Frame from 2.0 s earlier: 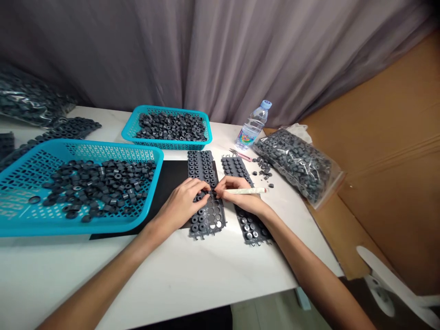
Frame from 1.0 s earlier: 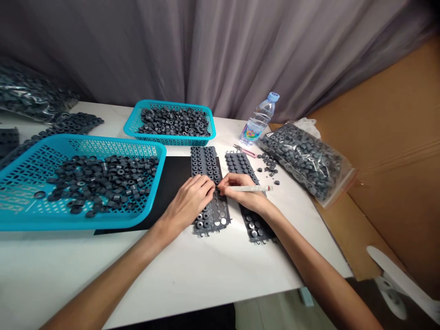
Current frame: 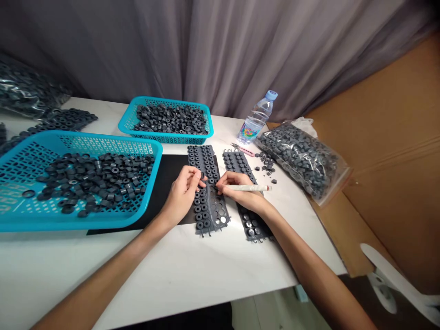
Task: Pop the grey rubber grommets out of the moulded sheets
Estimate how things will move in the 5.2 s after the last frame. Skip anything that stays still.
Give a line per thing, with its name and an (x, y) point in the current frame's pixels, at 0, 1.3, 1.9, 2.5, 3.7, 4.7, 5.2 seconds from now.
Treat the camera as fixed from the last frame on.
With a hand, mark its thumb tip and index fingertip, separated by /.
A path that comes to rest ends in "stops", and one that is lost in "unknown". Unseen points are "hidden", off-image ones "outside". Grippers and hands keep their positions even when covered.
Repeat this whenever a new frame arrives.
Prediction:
white craft knife: (245, 188) (250, 191) (247, 192) (224, 210) stops
pink-handled snips: (243, 150) (243, 150) (243, 150) (240, 147) (218, 167) (208, 177) (207, 177)
grey rubber grommet: (203, 178) (216, 184) (218, 184) (215, 182) (201, 180) stops
left hand: (202, 172)/(200, 176) (212, 182)/(222, 178) (214, 185)/(223, 176) (214, 187)/(220, 176) (205, 181)/(204, 177) stops
right hand: (219, 188)/(219, 188) (225, 180)/(221, 183) (226, 181)/(222, 177) (242, 153)/(237, 146) (219, 175)/(212, 170) (215, 183)/(203, 175) (215, 183)/(203, 175)

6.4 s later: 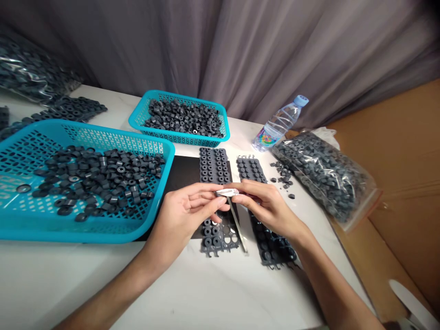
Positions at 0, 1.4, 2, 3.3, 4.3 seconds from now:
pink-handled snips: (230, 192) (248, 177) (269, 162) (247, 153) (245, 152)
left hand: (227, 197)/(225, 189) (226, 199)/(223, 190) (228, 197)/(224, 192) (210, 185)/(219, 195) (114, 149)/(131, 155)
right hand: (235, 199)/(221, 187) (248, 180)/(239, 172) (266, 165)/(269, 160) (256, 158)/(252, 152) (257, 159)/(255, 157)

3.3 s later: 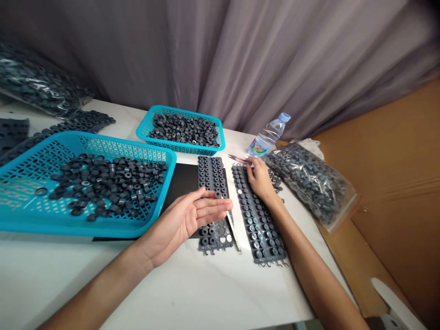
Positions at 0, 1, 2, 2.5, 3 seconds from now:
left hand: (207, 187)/(215, 196) (129, 157)/(140, 162) (228, 193)/(201, 214) unknown
right hand: (249, 165)/(246, 160) (250, 166)/(248, 165) (249, 166)/(248, 164) (250, 166)/(249, 163) (258, 167)/(254, 164)

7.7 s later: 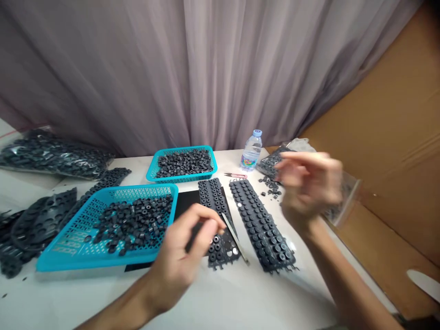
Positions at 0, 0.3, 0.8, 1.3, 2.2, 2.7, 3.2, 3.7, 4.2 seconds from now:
white craft knife: (234, 237) (234, 237) (241, 229) (228, 218) (242, 210) (242, 216) stops
partly emptied grey rubber grommet sheet: (216, 218) (217, 221) (217, 221) (207, 224) (204, 228) stops
left hand: (208, 219)/(217, 222) (216, 217)/(219, 213) (212, 219)/(218, 212) (203, 222)/(211, 217) (212, 222)/(218, 217) (212, 222)/(216, 219) (212, 222)/(216, 219) (212, 222)/(217, 219) (213, 224)/(216, 224)
right hand: (261, 176)/(261, 164) (232, 196)/(230, 193) (237, 219)/(222, 202) (236, 207)/(227, 205) (224, 209)/(224, 214) (224, 219)/(224, 217) stops

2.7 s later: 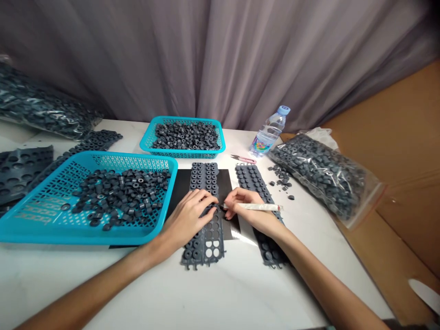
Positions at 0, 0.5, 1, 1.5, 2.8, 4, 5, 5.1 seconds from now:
grey rubber grommet: (214, 206) (215, 205) (216, 205) (219, 205) hidden (217, 201) (218, 197) (220, 201)
left hand: (214, 206)/(218, 204) (214, 206)/(219, 204) (214, 206)/(219, 204) (215, 209)/(218, 209) (214, 204)/(219, 195) (215, 202)/(222, 199) (214, 196)/(217, 195) (217, 198)/(220, 197)
right hand: (229, 206)/(229, 203) (228, 205)/(228, 203) (229, 206)/(228, 204) (229, 207)/(228, 203) (232, 204)/(236, 205) (229, 201)/(226, 200) (229, 194)/(230, 196) (230, 192)/(232, 194)

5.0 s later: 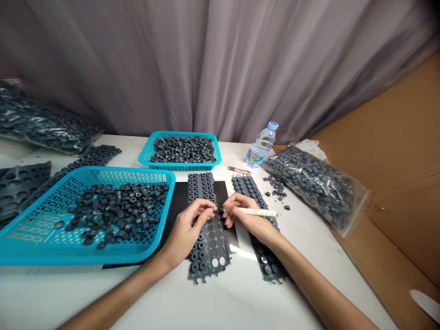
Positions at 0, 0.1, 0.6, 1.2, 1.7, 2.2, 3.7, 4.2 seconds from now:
white craft knife: (252, 212) (254, 211) (253, 215) (251, 215) (249, 215) (248, 216) (242, 214) (244, 212)
left hand: (211, 209)/(214, 207) (214, 211)/(217, 209) (213, 208)/(222, 208) (201, 202)/(223, 207) (110, 178)/(137, 176) (179, 226)/(187, 221) (209, 216)/(215, 213) (205, 209)/(210, 212)
right hand: (226, 207)/(227, 208) (227, 204)/(229, 206) (226, 209)/(227, 210) (224, 209)/(226, 211) (222, 205)/(224, 211) (221, 208)/(224, 211) stops

